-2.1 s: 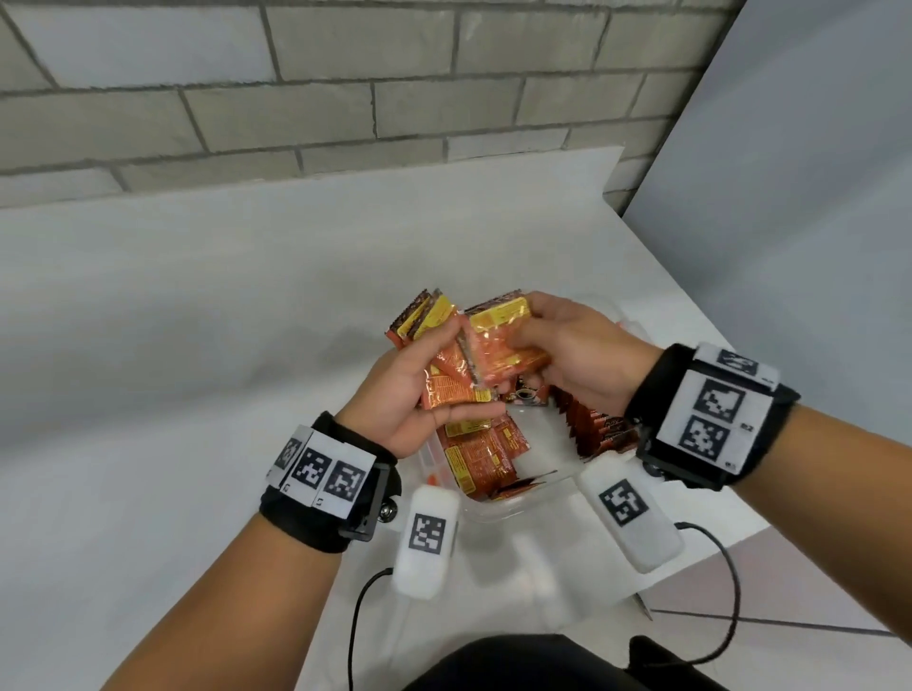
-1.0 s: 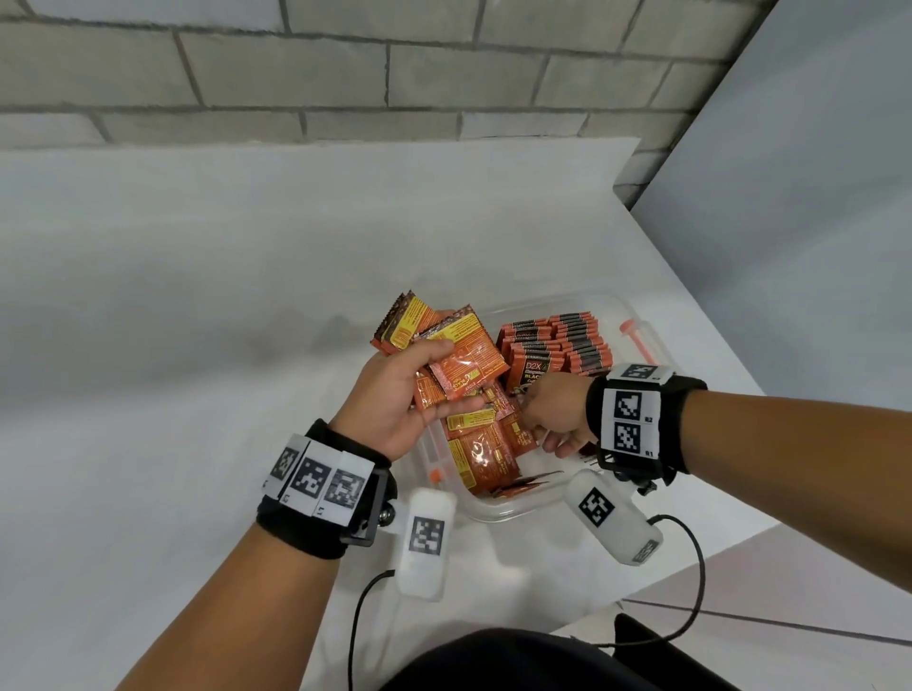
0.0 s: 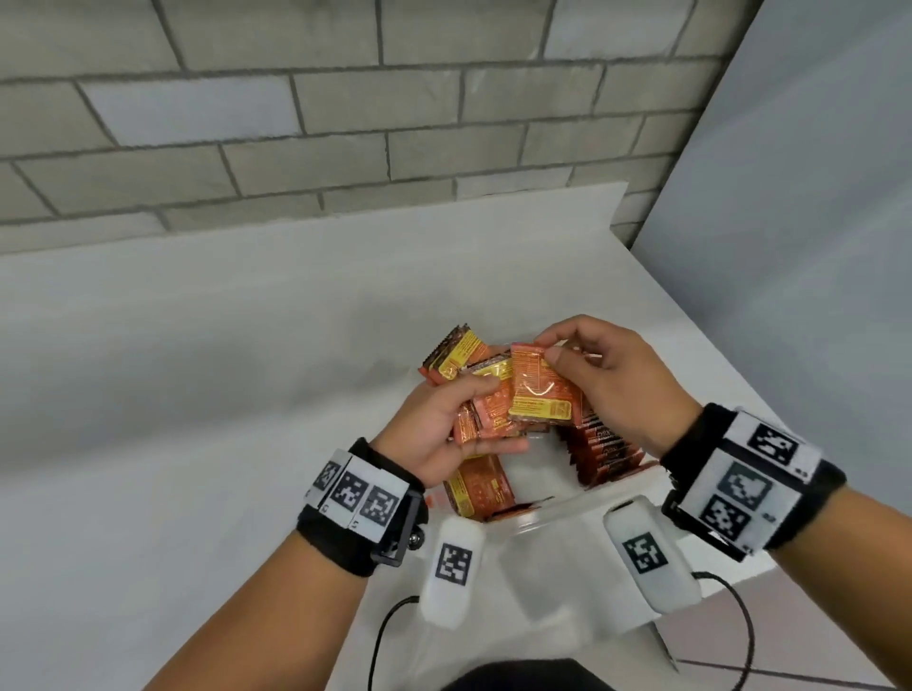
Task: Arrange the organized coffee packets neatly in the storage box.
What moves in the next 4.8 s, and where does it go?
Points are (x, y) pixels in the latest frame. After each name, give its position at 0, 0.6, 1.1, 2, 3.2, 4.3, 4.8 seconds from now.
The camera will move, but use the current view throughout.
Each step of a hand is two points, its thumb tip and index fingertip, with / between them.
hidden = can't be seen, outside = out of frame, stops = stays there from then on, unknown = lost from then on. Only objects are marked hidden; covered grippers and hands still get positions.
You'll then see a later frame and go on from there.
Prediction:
stack of orange coffee packets: (472, 380) (519, 387) (543, 393) (552, 407) (554, 377) (568, 367) (556, 372)
orange coffee packet: (489, 398) (548, 407) hidden hidden hidden hidden hidden
orange coffee packet: (543, 385) (599, 387) (646, 395) (642, 405) (610, 383) (580, 375) (564, 384)
left hand: (501, 380)/(520, 370) (549, 394)/(563, 368) (571, 408)/(592, 395) (578, 418)/(582, 405) (557, 374)/(568, 361) (597, 368)/(609, 352) (586, 375)/(596, 368)
right hand: (546, 344)/(535, 344) (585, 389)/(580, 363) (634, 398)/(623, 369) (631, 412)/(624, 384) (597, 384)/(584, 362) (567, 379)/(550, 345) (534, 432)/(531, 299)

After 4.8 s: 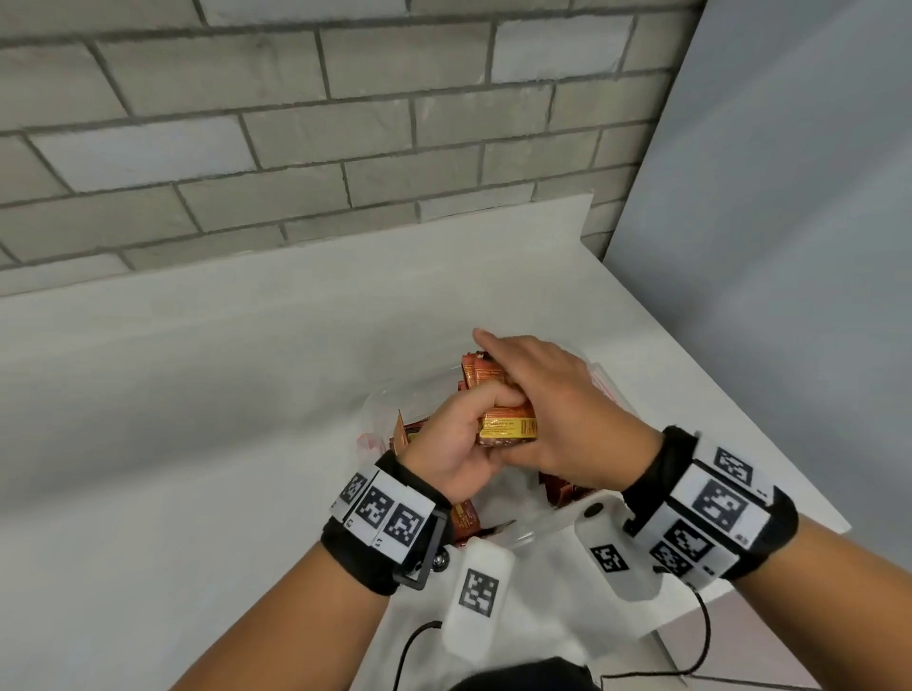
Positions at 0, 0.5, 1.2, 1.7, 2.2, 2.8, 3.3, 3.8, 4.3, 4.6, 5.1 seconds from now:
stack of orange coffee packets: (497, 396) (495, 387) (449, 374) (447, 374) (382, 362) (362, 374) (369, 380) (373, 382) (380, 388) (396, 395) (382, 392)
orange coffee packet: (506, 407) (509, 391) (503, 387) (507, 381) (496, 393) (487, 419) (488, 420) (487, 423) (490, 429) (471, 439) (471, 439)
orange coffee packet: hidden hidden hidden hidden hidden hidden hidden hidden (383, 393) (426, 407) (427, 392)
left hand: (526, 398)/(536, 391) (516, 396)/(530, 384) (483, 374)/(501, 360) (484, 376)/(493, 356) (409, 351)/(411, 347) (384, 363)/(387, 354) (390, 367)/(393, 361) (393, 369)/(398, 363) (391, 374)/(403, 373) (432, 393)/(442, 372) (408, 379)/(429, 370)
right hand: (481, 458)/(469, 324) (477, 427)/(480, 334) (521, 422)/(510, 409) (520, 369)/(503, 344) (511, 377)/(502, 375) (507, 418)/(503, 416) (512, 424)/(510, 418) (500, 427)/(500, 408) (482, 411)/(494, 394) (438, 379)/(431, 348) (461, 415)/(458, 404)

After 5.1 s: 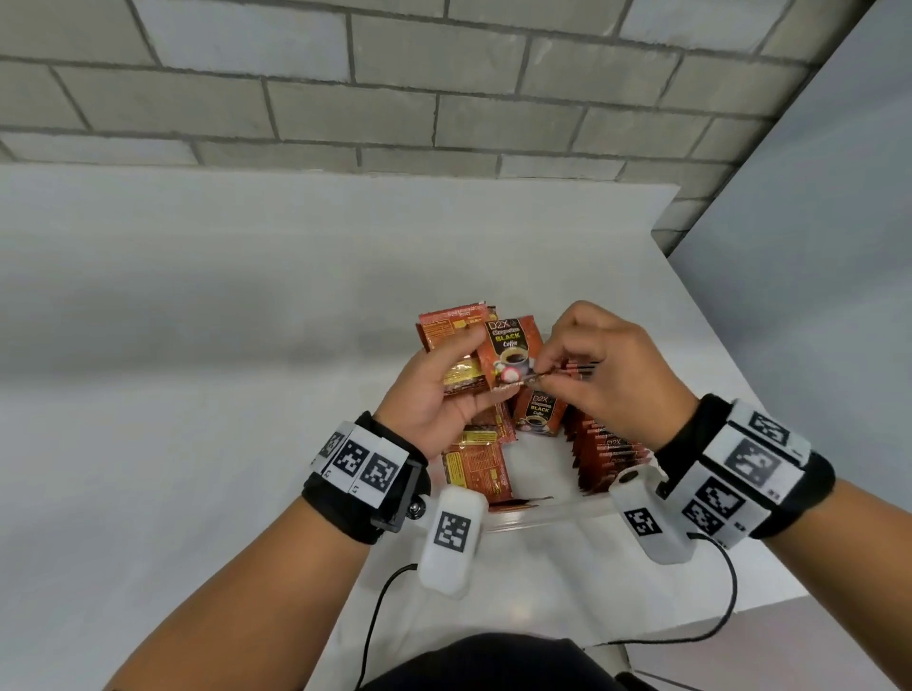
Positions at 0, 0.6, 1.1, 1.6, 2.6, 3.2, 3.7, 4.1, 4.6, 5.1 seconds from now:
stack of orange coffee packets: (456, 342) (481, 349) (458, 348) (460, 349) (475, 360) (479, 368) (475, 360) (482, 369) (462, 380) (439, 368)
orange coffee packet: (510, 352) (527, 377) (551, 401) (539, 408) (546, 421) (546, 421) (546, 421) (546, 421) hidden hidden
orange coffee packet: hidden hidden (461, 351) (463, 352) (492, 365) (523, 358) (528, 372) (549, 390) (556, 423) (538, 414)
left hand: (488, 335)/(506, 331) (523, 379)/(529, 346) (491, 343)/(488, 338) (490, 344)/(489, 340) (505, 353)/(513, 341) (499, 342)/(516, 345) (521, 372)/(517, 343) (525, 400)/(535, 353) (491, 365)/(495, 365) (466, 351)/(472, 353)
right hand: (530, 383)/(532, 371) (529, 349)/(518, 331) (560, 386)/(560, 383) (559, 407)/(556, 405) (521, 326)/(523, 315) (537, 371)/(548, 361) (546, 383)/(560, 354) (560, 371)/(548, 337) (556, 415)/(553, 403) (549, 415)/(548, 407)

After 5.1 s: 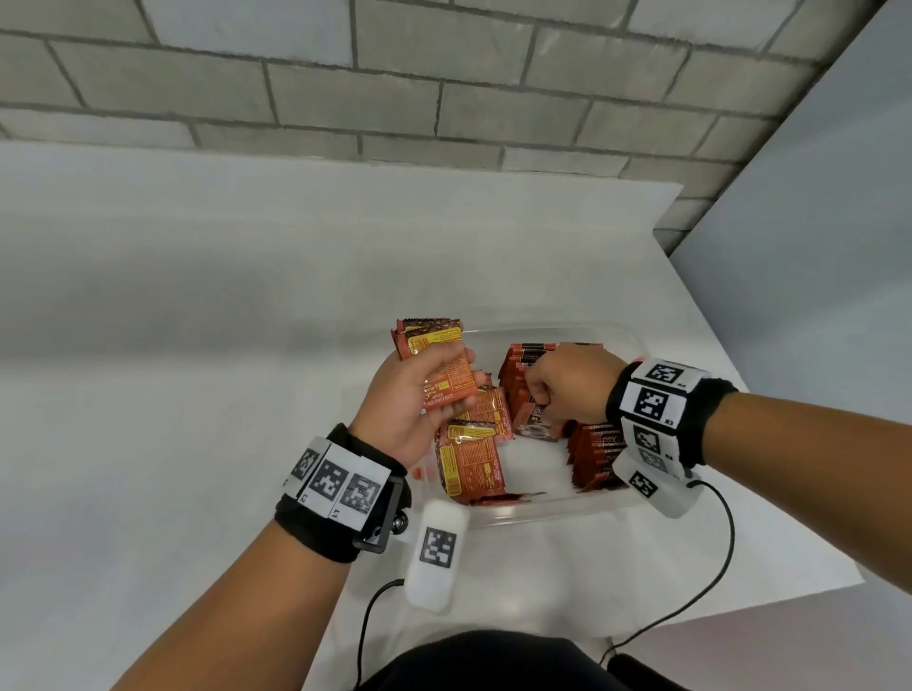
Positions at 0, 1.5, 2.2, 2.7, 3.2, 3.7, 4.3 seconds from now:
stack of orange coffee packets: (435, 359) (475, 367) (469, 370) (465, 366) (466, 368) stops
orange coffee packet: (533, 409) (547, 429) hidden hidden hidden hidden hidden
orange coffee packet: hidden (522, 381) (557, 407) (540, 417) (536, 414) (540, 418) (545, 430)
left hand: (463, 342)/(468, 345) (521, 363)/(533, 362) (502, 356)/(496, 342) (497, 353)/(496, 350) (496, 355)/(497, 351) (496, 355)/(498, 341) (483, 361)/(493, 362)
right hand: (545, 411)/(544, 402) (542, 412)/(548, 395) (574, 393)/(569, 385) (557, 424)/(559, 420) (554, 418)/(567, 409) (555, 423)/(571, 404) (539, 394)/(557, 384)

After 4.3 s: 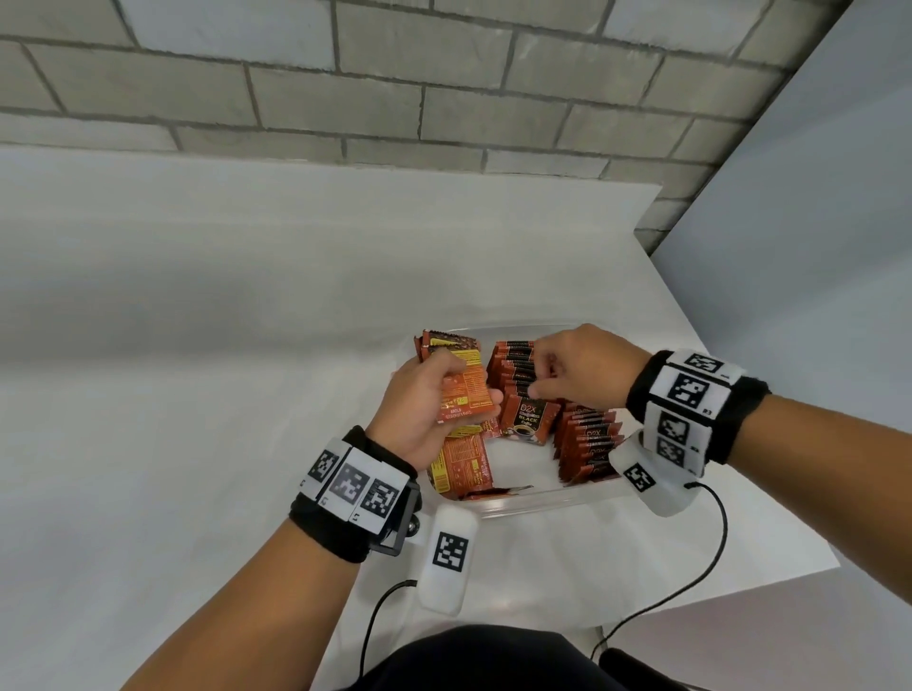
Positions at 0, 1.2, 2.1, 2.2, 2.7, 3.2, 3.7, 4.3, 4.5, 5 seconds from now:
stack of orange coffee packets: (456, 370) (476, 360) (442, 358) (442, 359) (443, 360) (448, 365) (444, 360) (457, 370) stops
orange coffee packet: (465, 388) (527, 385) (523, 422) (523, 418) (525, 423) (529, 435) (529, 435) (529, 435) hidden hidden
orange coffee packet: hidden hidden hidden hidden hidden (473, 373) (482, 379) (523, 396) (532, 421) (530, 433)
left hand: (468, 358)/(478, 359) (522, 371)/(529, 349) (471, 346)/(475, 351) (471, 348)/(475, 350) (471, 348)/(477, 352) (478, 363)/(485, 351) (482, 345)/(491, 347) (493, 355)/(499, 356) (475, 349)/(480, 350) (481, 349)/(486, 355)
right hand: (525, 389)/(542, 379) (530, 359)/(513, 324) (540, 427)/(543, 413) (540, 412)/(543, 405) (539, 424)/(546, 405) (522, 340)/(507, 332) (502, 394)/(514, 385) (528, 379)/(517, 355) (549, 407)/(550, 395) (547, 430)/(555, 424)

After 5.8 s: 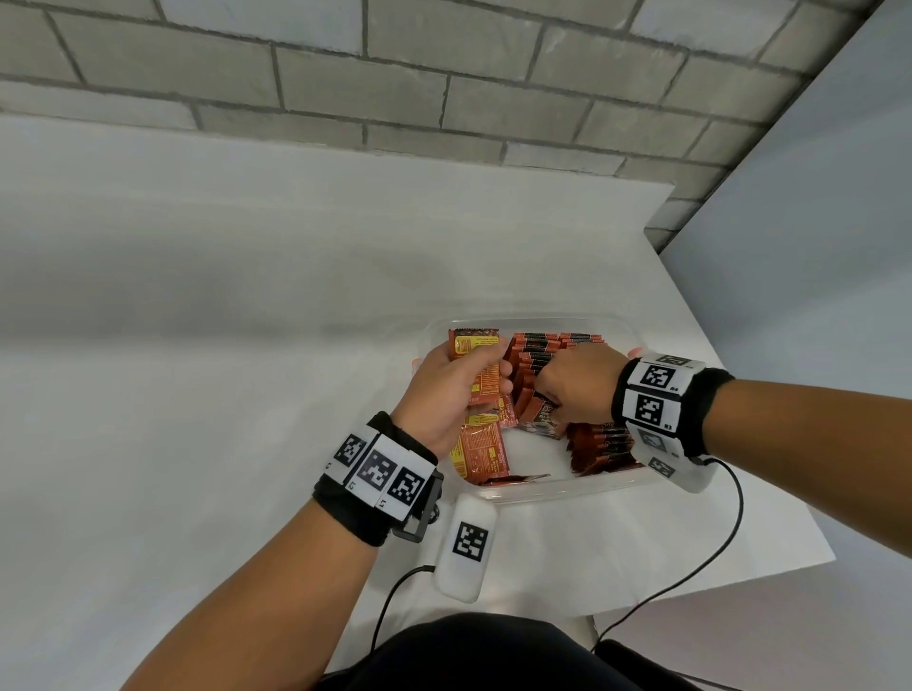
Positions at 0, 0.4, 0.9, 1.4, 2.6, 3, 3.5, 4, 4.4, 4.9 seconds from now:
orange coffee packet: (539, 412) (540, 413) (540, 416) (560, 420) hidden hidden hidden hidden hidden hidden
orange coffee packet: hidden hidden hidden (540, 324) (553, 423) (547, 422) (545, 430) (541, 421) stops
left hand: (503, 339)/(511, 340) (505, 341)/(512, 341) (502, 339)/(510, 344) (515, 306)/(525, 328) (545, 340)/(550, 361) (547, 343)/(544, 357) (543, 342)/(548, 357) (544, 339)/(546, 363) (551, 342)/(563, 361) (549, 344)/(564, 365)
right hand: (549, 404)/(567, 399) (549, 425)/(569, 399) (549, 417)/(574, 397) (561, 332)/(575, 330) (570, 426)/(575, 417) (565, 436)/(570, 415) (552, 439)/(558, 445) (558, 450)/(581, 456) stops

